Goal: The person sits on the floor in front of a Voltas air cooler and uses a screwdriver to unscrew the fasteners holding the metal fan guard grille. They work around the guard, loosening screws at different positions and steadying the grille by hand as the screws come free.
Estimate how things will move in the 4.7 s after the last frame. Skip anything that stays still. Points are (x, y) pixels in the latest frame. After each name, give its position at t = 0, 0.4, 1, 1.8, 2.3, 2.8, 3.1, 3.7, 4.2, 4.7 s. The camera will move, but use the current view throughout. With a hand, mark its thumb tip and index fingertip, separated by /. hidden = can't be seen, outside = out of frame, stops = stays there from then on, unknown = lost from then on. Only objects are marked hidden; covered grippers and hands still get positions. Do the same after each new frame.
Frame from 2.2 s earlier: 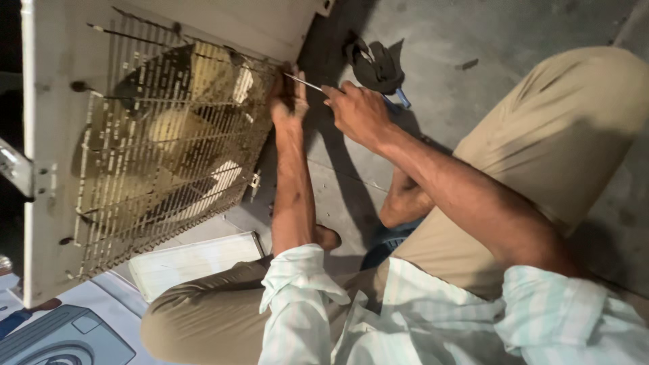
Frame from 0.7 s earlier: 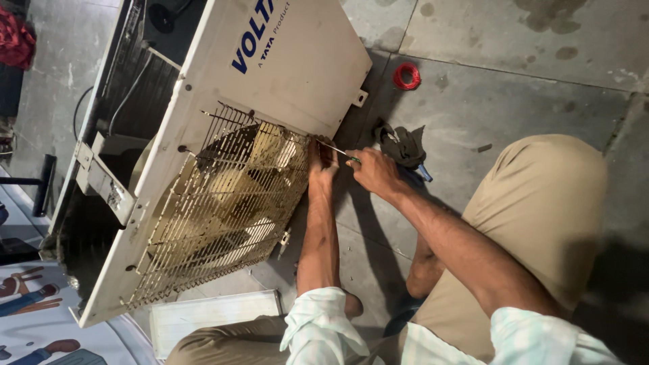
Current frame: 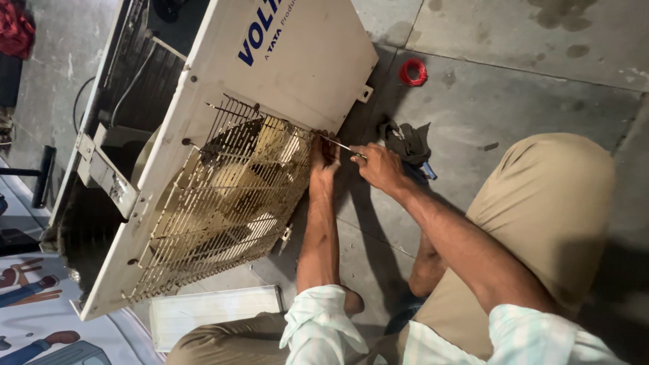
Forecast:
green-handled screwdriver: (350, 149) (351, 150) (355, 149) (372, 138) (384, 128) (391, 119) (396, 116) (390, 115) stops
left hand: (313, 125)/(319, 122) (315, 126)/(319, 123) (320, 128)/(320, 123) (343, 116)/(342, 106) (382, 145)/(384, 146) (379, 206)/(380, 181) (381, 204)/(377, 181) (375, 213)/(372, 188) (373, 215)/(367, 194) (371, 214)/(364, 195)
right hand: (351, 156)/(349, 146) (353, 157)/(350, 147) (345, 154)/(359, 143) (361, 140)/(375, 136) (371, 131)/(380, 123) (383, 123)/(400, 119) (390, 118)/(404, 119) (388, 114)/(408, 122) (383, 116)/(397, 126) (382, 119)/(391, 127)

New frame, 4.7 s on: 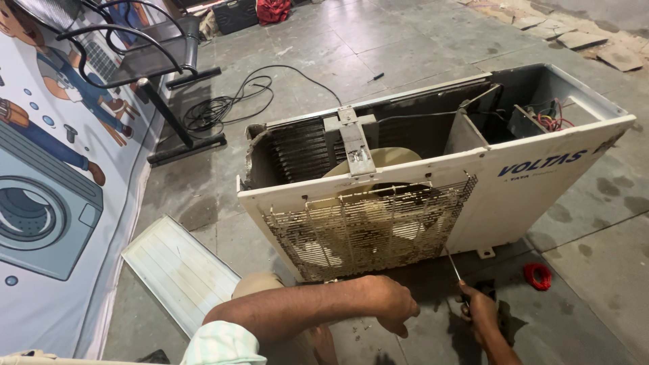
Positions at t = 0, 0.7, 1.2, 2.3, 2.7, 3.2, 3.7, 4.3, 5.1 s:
green-handled screwdriver: (460, 281) (468, 279) (464, 277) (457, 272) (464, 278) (465, 281) (466, 287) (458, 290) (437, 333)
left hand: (403, 338)/(404, 317) (403, 337)/(404, 317) (403, 338)/(408, 318) (401, 339)/(402, 318) (407, 336)/(409, 315) (397, 335)/(397, 314) (387, 348)/(388, 325) (377, 352)/(380, 326) (354, 332)/(351, 321)
right hand: (458, 276)/(456, 288) (466, 284)/(471, 279) (464, 281)/(469, 281) (457, 280)/(463, 272) (461, 276)/(466, 268) (460, 277)/(461, 276) (463, 277)/(462, 272) (461, 283)/(455, 280) (434, 337)/(445, 339)

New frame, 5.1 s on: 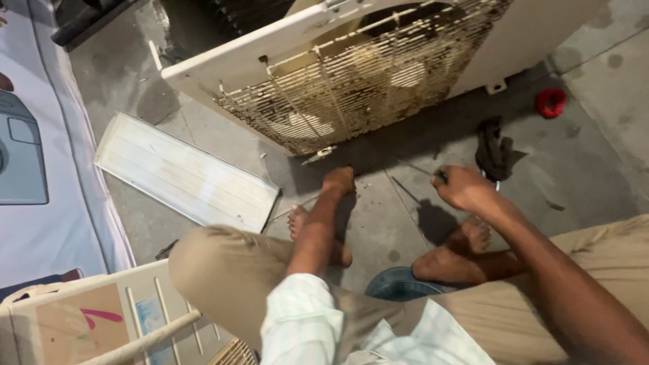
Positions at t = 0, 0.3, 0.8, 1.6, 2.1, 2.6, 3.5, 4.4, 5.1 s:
green-handled screwdriver: (433, 175) (430, 187) (426, 201) (419, 174) (400, 160) (370, 169) (366, 163) (321, 158) (296, 162)
left hand: (354, 186)/(351, 177) (368, 193)/(352, 185) (376, 182)/(366, 183) (372, 145)/(375, 136) (322, 136)/(321, 126) (274, 148)/(265, 140) (277, 141)/(270, 134) (284, 88)/(293, 89) (267, 97)/(276, 92)
right hand: (430, 180)/(440, 178) (434, 195)/(440, 191) (430, 210)/(427, 199) (422, 181)/(426, 173) (408, 173)/(407, 162) (375, 178)/(368, 165) (376, 182)/(365, 154) (321, 155)/(316, 155) (294, 158)/(289, 158)

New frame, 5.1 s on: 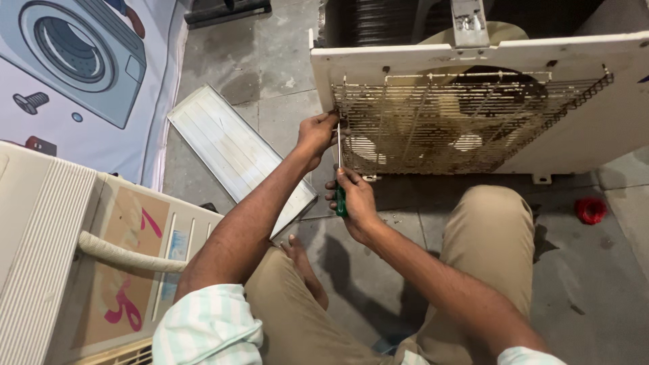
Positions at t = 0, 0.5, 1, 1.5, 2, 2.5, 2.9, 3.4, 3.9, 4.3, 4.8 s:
green-handled screwdriver: (340, 176) (338, 175) (342, 172) (343, 169) (351, 165) (349, 163) stops
right hand: (340, 172)/(335, 172) (339, 171)/(331, 168) (347, 165)/(335, 166) (350, 161)/(336, 163) (348, 160)/(348, 166) (350, 157)/(348, 168) (349, 152)/(347, 166) (345, 155)/(344, 166) (349, 157)/(343, 170) (349, 155)/(345, 168) (349, 154)/(339, 155)

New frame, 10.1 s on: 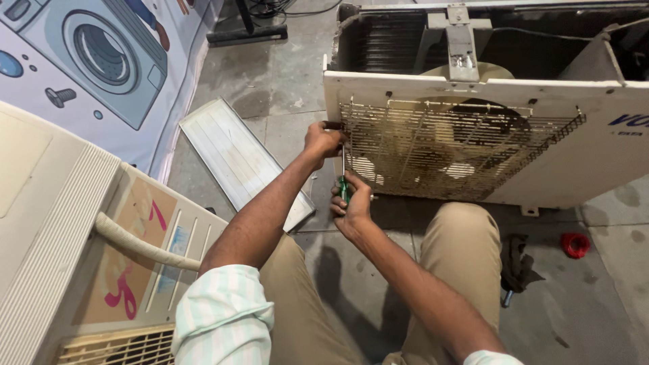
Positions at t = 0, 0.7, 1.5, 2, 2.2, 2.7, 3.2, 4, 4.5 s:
left hand: (346, 136)/(345, 126) (348, 141)/(345, 125) (350, 139)/(343, 123) (350, 138)/(350, 123) (350, 138)/(350, 122) (350, 139)/(349, 124) (350, 136)/(346, 127) (355, 143)/(355, 152) (356, 147)/(342, 141)
right hand: (347, 170)/(339, 176) (339, 173)/(336, 177) (346, 168)/(337, 168) (342, 171)/(337, 174) (344, 168)/(342, 171) (341, 170)/(336, 170) (348, 164)/(339, 165) (343, 169)/(338, 163) (340, 159)/(342, 170)

